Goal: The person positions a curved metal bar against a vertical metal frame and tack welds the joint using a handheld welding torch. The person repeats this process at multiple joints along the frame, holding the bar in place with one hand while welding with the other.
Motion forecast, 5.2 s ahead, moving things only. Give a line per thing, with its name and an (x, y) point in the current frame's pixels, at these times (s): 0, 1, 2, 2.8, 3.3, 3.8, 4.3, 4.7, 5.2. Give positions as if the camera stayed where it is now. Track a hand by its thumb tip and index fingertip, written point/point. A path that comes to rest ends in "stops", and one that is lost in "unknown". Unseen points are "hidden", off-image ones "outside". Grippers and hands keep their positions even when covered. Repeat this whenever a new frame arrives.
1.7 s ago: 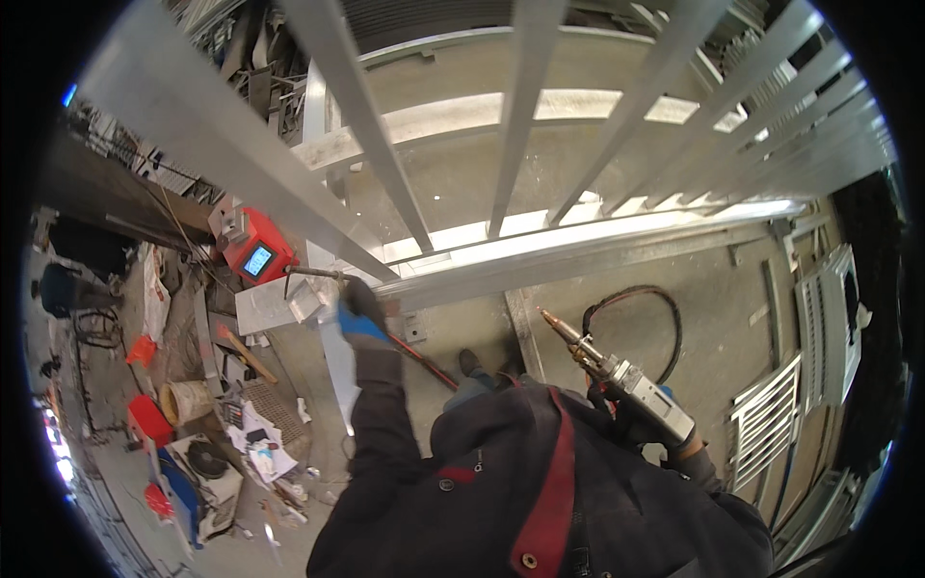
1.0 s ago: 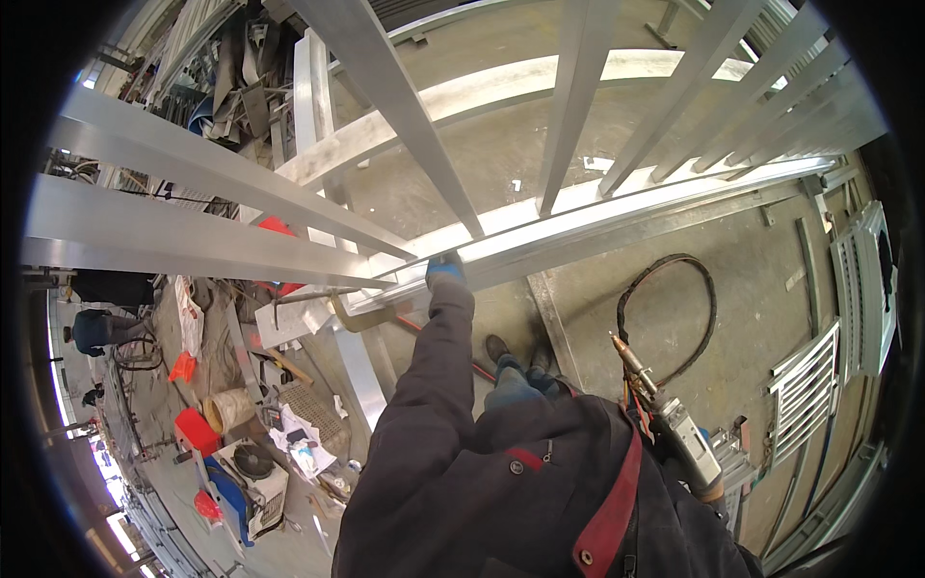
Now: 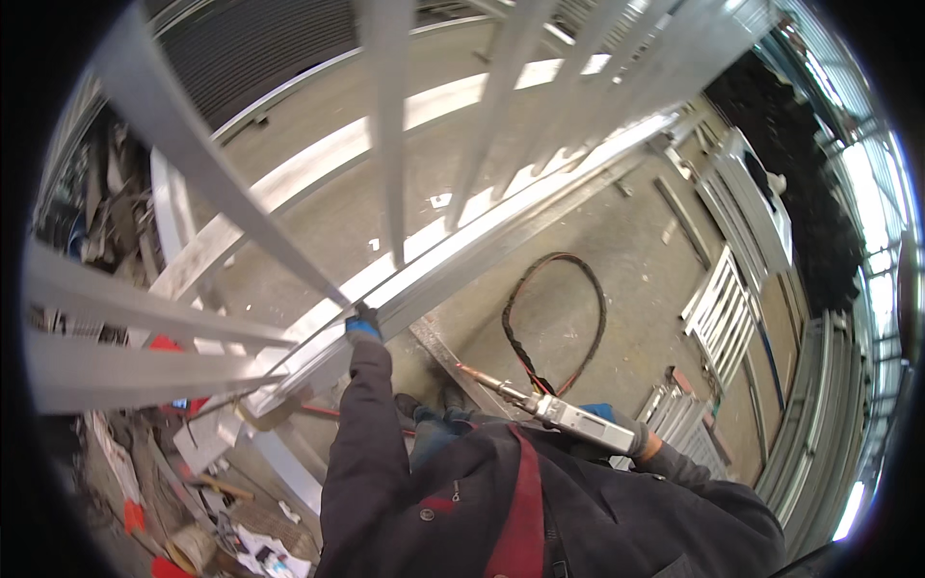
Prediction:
handheld welding torch: (571, 418) (586, 412) (584, 417) (568, 417) (559, 425) (553, 418) (604, 410) (617, 441) (613, 436)
U-shaped metal spacer: hidden hidden hidden (339, 333) (348, 335) (389, 387) (466, 328) (538, 211) (549, 202)
left hand: (361, 299)/(364, 298) (360, 297)/(354, 300) (305, 319)/(309, 314) (313, 322)/(315, 315) (313, 326)/(316, 321) (388, 374)/(391, 385) (458, 305)/(453, 307) (527, 194)/(523, 185) (540, 185)/(539, 185)
right hand: (578, 443)/(562, 420) (580, 445)/(576, 423) (580, 447)/(571, 429) (565, 447)/(556, 429) (555, 453)/(546, 433) (551, 446)/(543, 426) (584, 421)/(582, 407) (594, 445)/(603, 433) (588, 442)/(589, 436)

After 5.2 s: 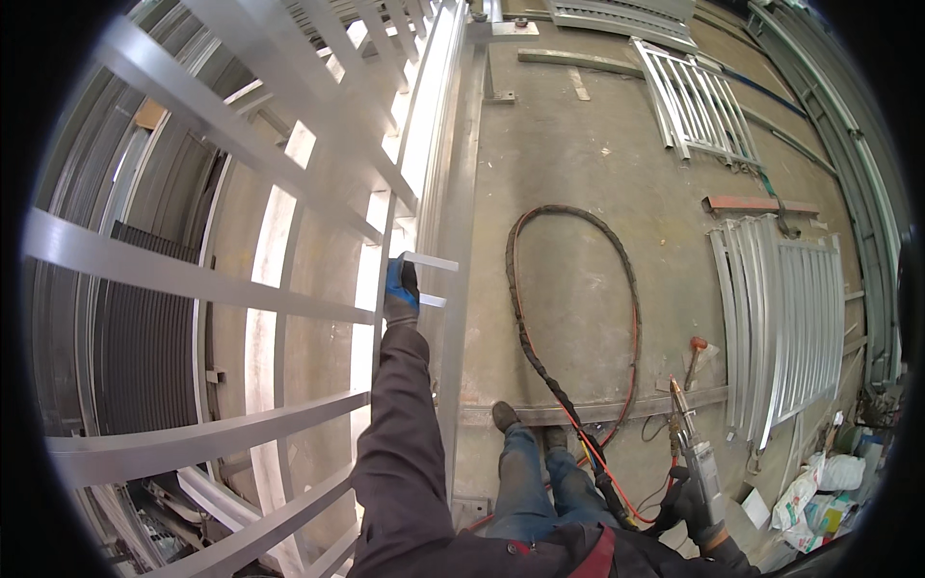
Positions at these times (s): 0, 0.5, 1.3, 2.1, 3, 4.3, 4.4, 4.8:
U-shaped metal spacer: (428, 279) (437, 302) (494, 438) (493, 341) stops
square metal spacer: hidden hidden (392, 274) (392, 274) (393, 343) (403, 512) (401, 514) (398, 520)
left hand: (404, 265)/(405, 263) (410, 299)/(407, 286) (497, 442)/(493, 445) (427, 324)/(399, 321) (378, 344)/(382, 342) (386, 530)/(385, 523) stops
right hand: (671, 497)/(673, 474) (675, 489)/(678, 463) (670, 486)/(670, 459) (673, 477)/(676, 457) (665, 480)/(669, 456) (670, 487)/(665, 458) (670, 485)/(665, 458) (674, 479)/(667, 456)

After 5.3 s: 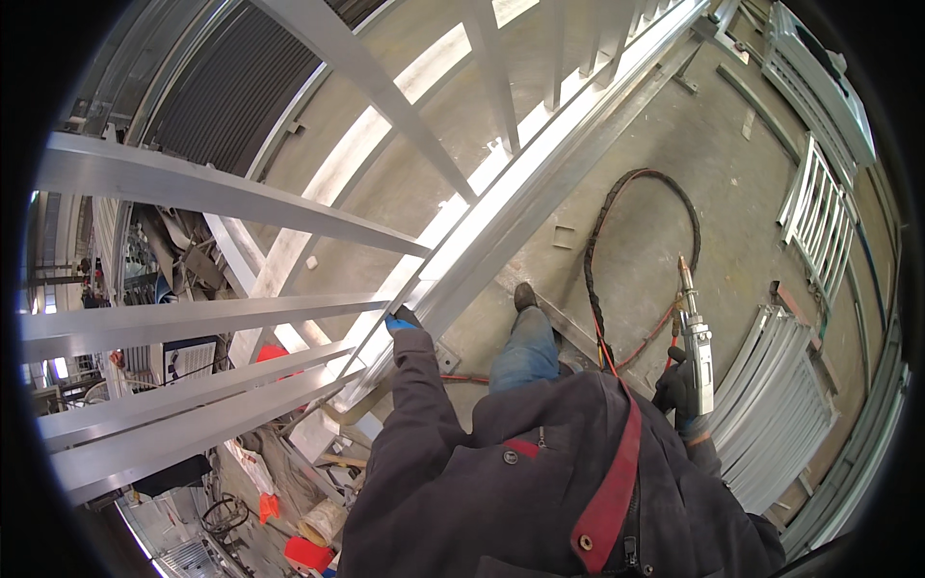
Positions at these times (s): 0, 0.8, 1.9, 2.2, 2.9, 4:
handheld welding torch: (698, 353) (685, 338) (688, 341) (685, 346) (678, 335) (539, 394)
square metal spacer: (410, 299) (413, 296) (412, 316) (472, 333) (530, 268) (530, 268)
left hand: (381, 304)/(387, 292) (407, 297)/(399, 292) (397, 323)/(400, 323) (462, 328)/(464, 336) (379, 387)/(376, 382) (222, 401)/(209, 383)
right hand: (668, 371)/(672, 353) (659, 360)/(658, 342) (657, 364)/(659, 346) (659, 369)/(661, 351) (644, 369)/(645, 354) (533, 416)/(526, 399)

